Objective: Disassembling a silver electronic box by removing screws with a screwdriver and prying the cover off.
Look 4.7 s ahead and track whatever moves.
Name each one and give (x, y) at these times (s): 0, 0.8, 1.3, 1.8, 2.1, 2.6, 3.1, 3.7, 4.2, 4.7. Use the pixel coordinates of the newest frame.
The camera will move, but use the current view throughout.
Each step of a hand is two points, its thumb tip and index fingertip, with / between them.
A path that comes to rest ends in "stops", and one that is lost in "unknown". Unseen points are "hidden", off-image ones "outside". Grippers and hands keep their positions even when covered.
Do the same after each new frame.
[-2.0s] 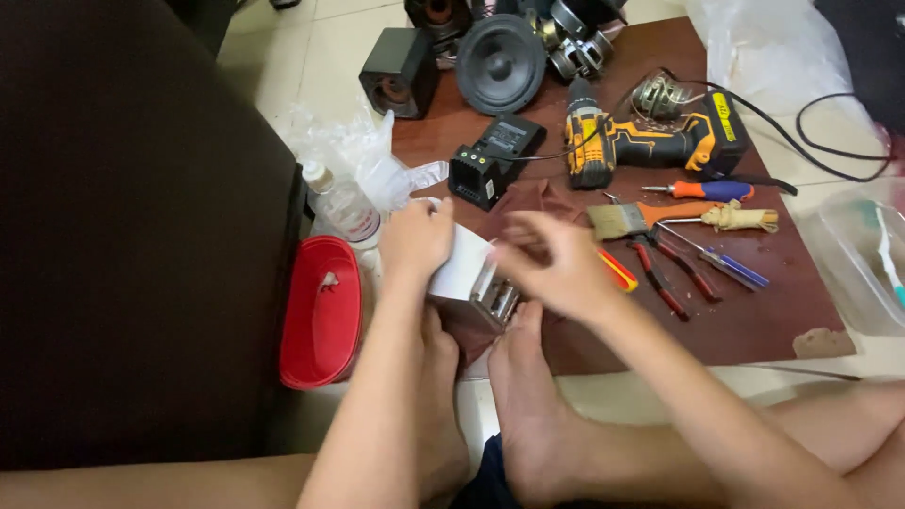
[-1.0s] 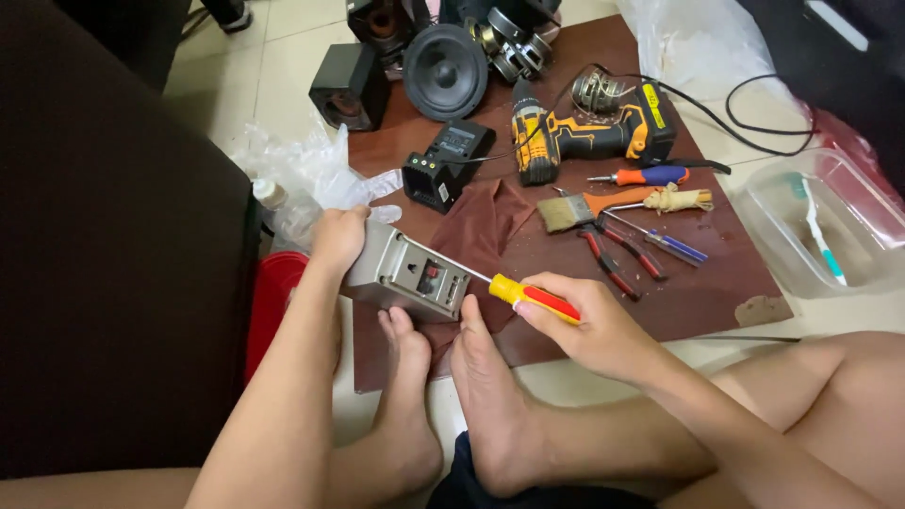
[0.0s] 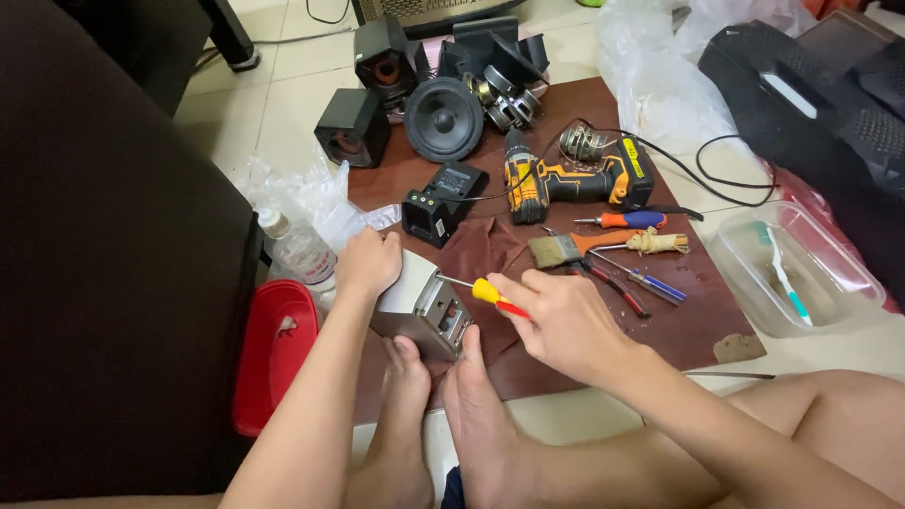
yellow and red screwdriver: (488, 291) (484, 291) (477, 292) (476, 290) (471, 297) (469, 297) (473, 294) (485, 293) (477, 276) (496, 262)
left hand: (390, 236)/(382, 249) (388, 235)/(381, 245) (386, 235)/(383, 249) (389, 233)/(377, 243) (388, 233)/(376, 243) (389, 234)/(378, 241) (391, 232)/(379, 241) (393, 233)/(380, 243) (429, 230)/(438, 233) (473, 259)/(476, 259)
right hand: (508, 305)/(488, 281) (479, 310)/(496, 299) (483, 323)/(472, 288) (492, 279)/(491, 278) (481, 318)/(473, 262) (488, 316)/(485, 292) (486, 319)/(476, 291) (506, 294)/(494, 286) (490, 291)/(478, 255) (516, 280)/(507, 230)

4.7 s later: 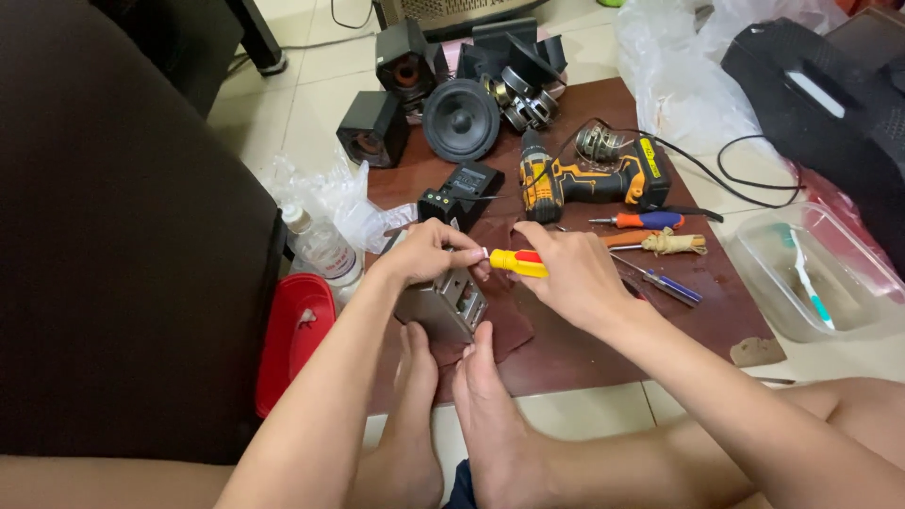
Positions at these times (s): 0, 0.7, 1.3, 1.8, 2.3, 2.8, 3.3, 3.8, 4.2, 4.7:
yellow and red screwdriver: (506, 260) (493, 253) (494, 258) (494, 253) (495, 259) (493, 255) stops
left hand: (486, 258)/(488, 258) (463, 248)/(469, 246) (472, 252)/(475, 253) (469, 253)/(473, 257) (470, 259)/(473, 261) (477, 250)/(476, 260) (472, 251)/(476, 256) (476, 249)/(478, 255) (472, 250)/(474, 247) (470, 256)/(473, 249)
right hand: (526, 279)/(519, 230) (514, 271)/(498, 244) (504, 282)/(501, 254) (508, 244)/(513, 266) (513, 223)/(510, 283) (516, 230)/(519, 259) (512, 271)/(497, 232) (508, 272)/(495, 242) (510, 275)/(506, 248) (508, 245)/(511, 259)

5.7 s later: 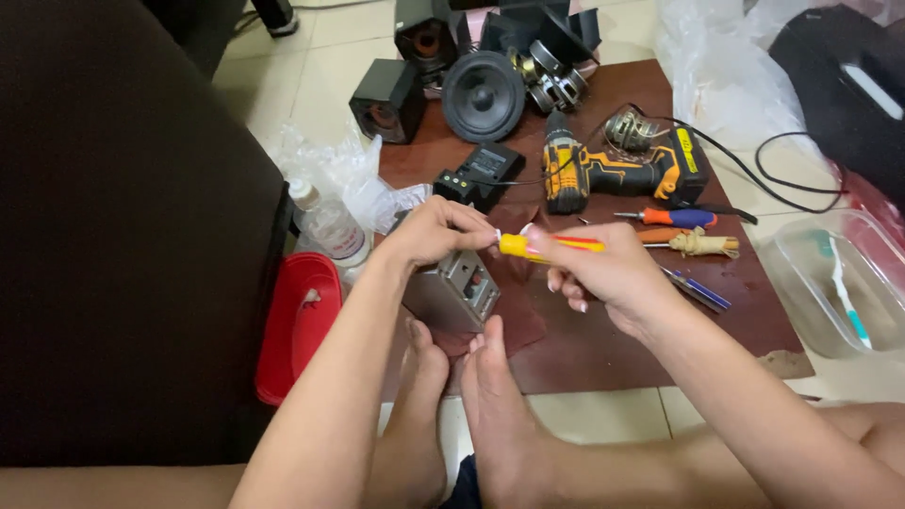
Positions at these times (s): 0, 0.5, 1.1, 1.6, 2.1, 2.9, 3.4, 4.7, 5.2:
silver speaker box: (450, 284) (448, 286) (456, 280) (457, 282) (458, 278) (454, 282) (446, 266) stops
yellow and red screwdriver: (518, 245) (521, 244) (529, 234) (530, 243) (531, 245) (527, 249) (600, 277) (579, 275) (579, 275)
left hand: (496, 247)/(497, 237) (498, 239)/(495, 245) (495, 241)/(496, 238) (500, 241)/(497, 239) (502, 244)/(501, 235) (504, 245)/(504, 236) (424, 165)/(421, 162) (437, 205)/(441, 219) (429, 209)/(433, 224)
right hand: (533, 234)/(536, 248) (537, 269)/(527, 232) (540, 256)/(529, 223) (540, 259)/(530, 230) (537, 254)/(540, 239) (537, 272)/(534, 233) (617, 294)/(617, 266) (442, 295)/(471, 246) (445, 303)/(473, 250)

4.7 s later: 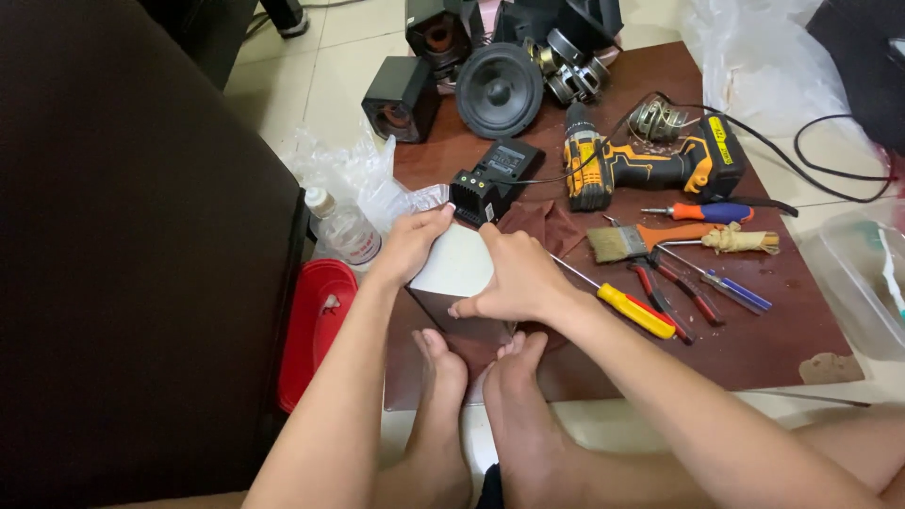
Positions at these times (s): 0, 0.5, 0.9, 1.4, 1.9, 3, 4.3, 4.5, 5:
silver speaker box: (458, 276) (459, 277) (459, 276) (458, 277) (465, 282) (734, 309) (731, 384) (666, 352) (603, 356)
left hand: (450, 214)/(455, 227) (442, 217)/(448, 233) (438, 211)/(445, 230) (438, 210)/(445, 230) (440, 213)/(448, 227) (730, 337)/(696, 233) (772, 334)/(738, 275) (720, 287)/(673, 244) (630, 313)/(573, 267)
right hand: (460, 312)/(488, 257) (463, 321)/(490, 262) (465, 323)/(491, 263) (465, 323)/(492, 263) (474, 322)/(493, 259) (750, 345)/(753, 281) (768, 396)/(778, 337) (721, 322)/(742, 268) (602, 337)/(622, 305)

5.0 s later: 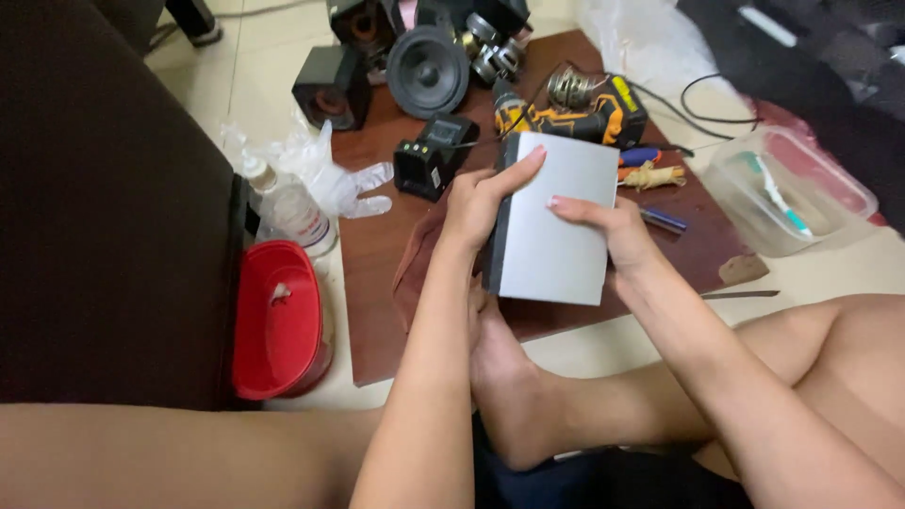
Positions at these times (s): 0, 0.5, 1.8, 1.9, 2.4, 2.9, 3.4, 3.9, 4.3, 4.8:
silver speaker box: (552, 219) (576, 284) (617, 289) (621, 286) (609, 256) (588, 237) (435, 232) (404, 237) (406, 217) (404, 228)
yellow and red screwdriver: (541, 232) (541, 232) (541, 232) (541, 232) (541, 232) (541, 232) (541, 232) (541, 232) (541, 245) (593, 277)
left hand: (565, 158)/(518, 176) (563, 223)/(548, 239) (632, 260)/(591, 271) (640, 265)/(585, 279) (617, 253)/(581, 270) (567, 228)/(550, 262) (433, 192)/(389, 221) (406, 193)/(358, 210) (416, 182)/(361, 169) (408, 193)/(354, 187)
right hand: (549, 207)/(560, 199) (574, 272)/(585, 254) (617, 273)/(625, 266) (622, 267)/(628, 266) (611, 284)/(606, 269) (594, 264)/(602, 250) (438, 254)/(474, 237) (436, 243)/(449, 238) (551, 271)/(569, 255) (595, 289)/(596, 298)

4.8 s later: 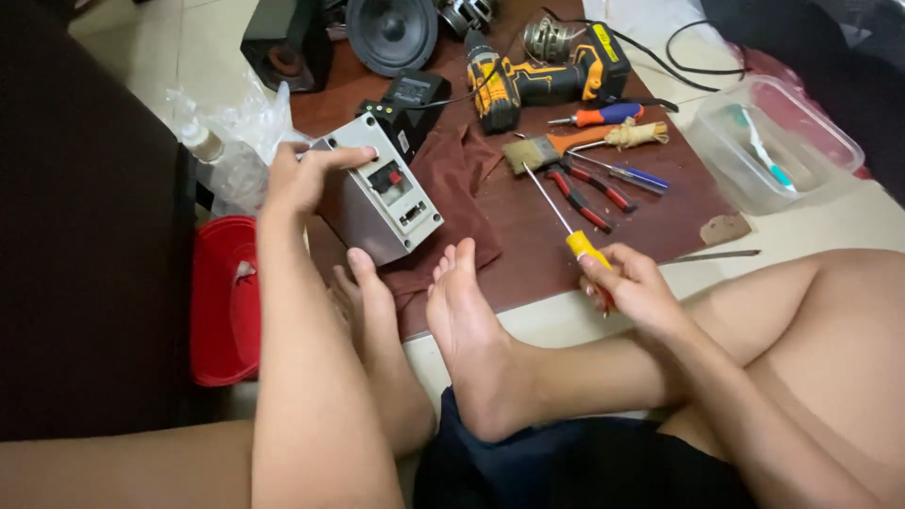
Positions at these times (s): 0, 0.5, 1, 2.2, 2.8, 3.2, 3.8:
silver speaker box: (373, 194) (383, 216) (399, 223) (409, 210) (411, 215) stops
yellow and red screwdriver: (581, 246) (591, 251) (584, 262) (499, 301) (479, 310) (484, 304) (486, 305)
left hand: (373, 153)/(316, 148) (413, 193)/(375, 186) (412, 194)/(366, 170) (439, 168)/(371, 130) (436, 183)/(372, 139) stops
right hand: (584, 257)/(585, 267) (588, 251)/(582, 263) (596, 260)/(576, 265) (510, 294)/(497, 300) (491, 319)/(484, 285) (502, 284)/(492, 288) (489, 305)/(499, 277)

